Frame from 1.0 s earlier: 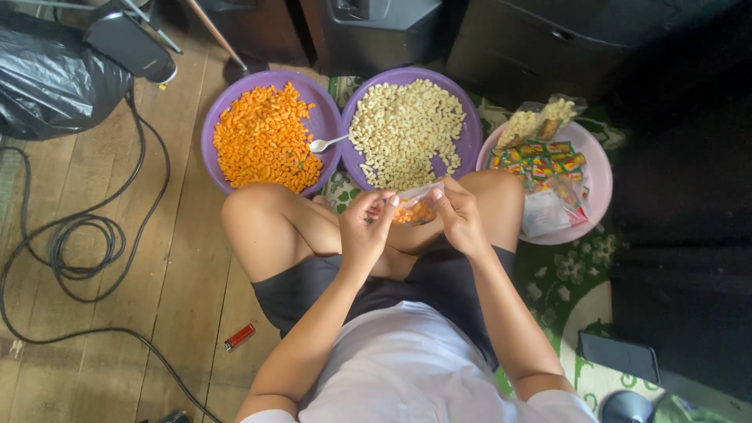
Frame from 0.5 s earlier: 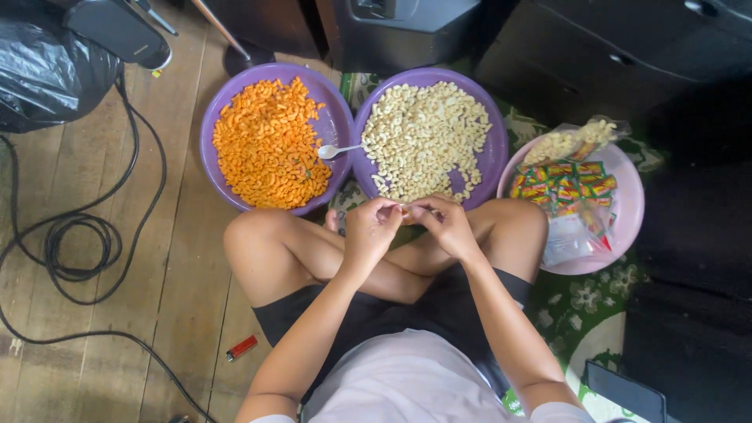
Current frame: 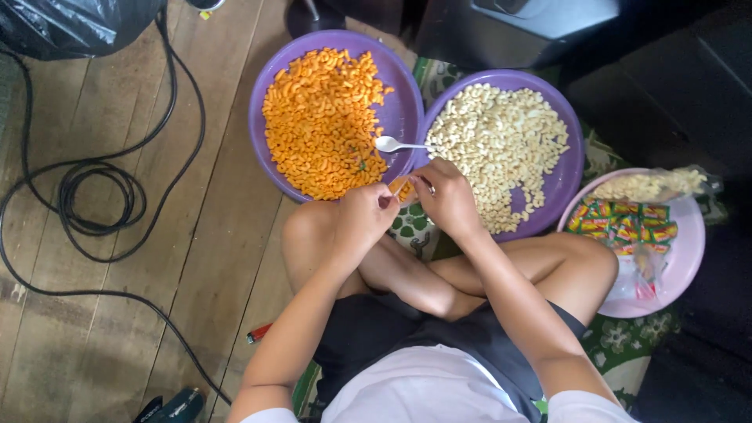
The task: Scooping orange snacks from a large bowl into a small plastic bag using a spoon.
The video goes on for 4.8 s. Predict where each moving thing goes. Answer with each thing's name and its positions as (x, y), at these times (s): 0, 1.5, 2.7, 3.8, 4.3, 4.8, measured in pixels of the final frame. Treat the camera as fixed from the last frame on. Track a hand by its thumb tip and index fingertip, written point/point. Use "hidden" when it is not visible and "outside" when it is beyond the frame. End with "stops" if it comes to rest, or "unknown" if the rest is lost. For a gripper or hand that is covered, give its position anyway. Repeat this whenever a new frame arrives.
small clear plastic bag of orange snacks: (401, 189) (367, 166) (364, 166) (365, 159) stops
white plastic spoon: (398, 145) (403, 132) (394, 148) (386, 141) (399, 105) (394, 109)
left hand: (396, 199)/(393, 201) (349, 162)/(345, 164) (354, 153)/(345, 161) (348, 150)/(343, 157) stops
right hand: (410, 177)/(412, 178) (418, 140)/(420, 140) (426, 156)/(420, 155) (414, 147)/(404, 145) (416, 112)/(409, 114) (415, 116)/(411, 117)

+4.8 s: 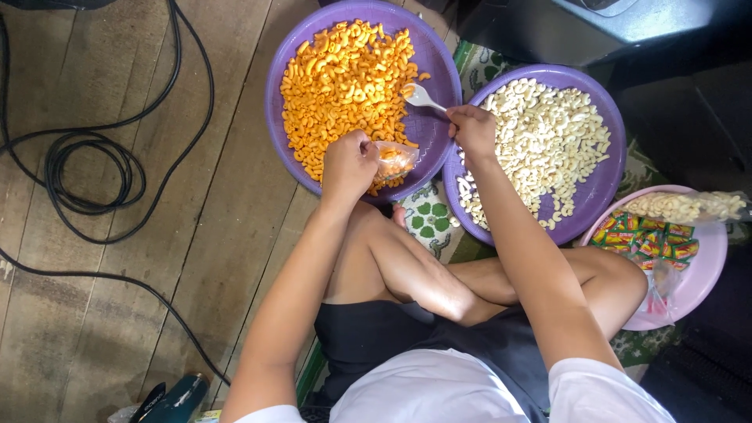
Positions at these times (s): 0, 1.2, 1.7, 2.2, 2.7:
white plastic spoon: (429, 102) (413, 158) (455, 122) (424, 143) (438, 133)
right hand: (452, 113)/(446, 113) (431, 171)/(430, 165) (491, 142)/(480, 140) (443, 148)/(436, 146) (469, 143)/(462, 141)

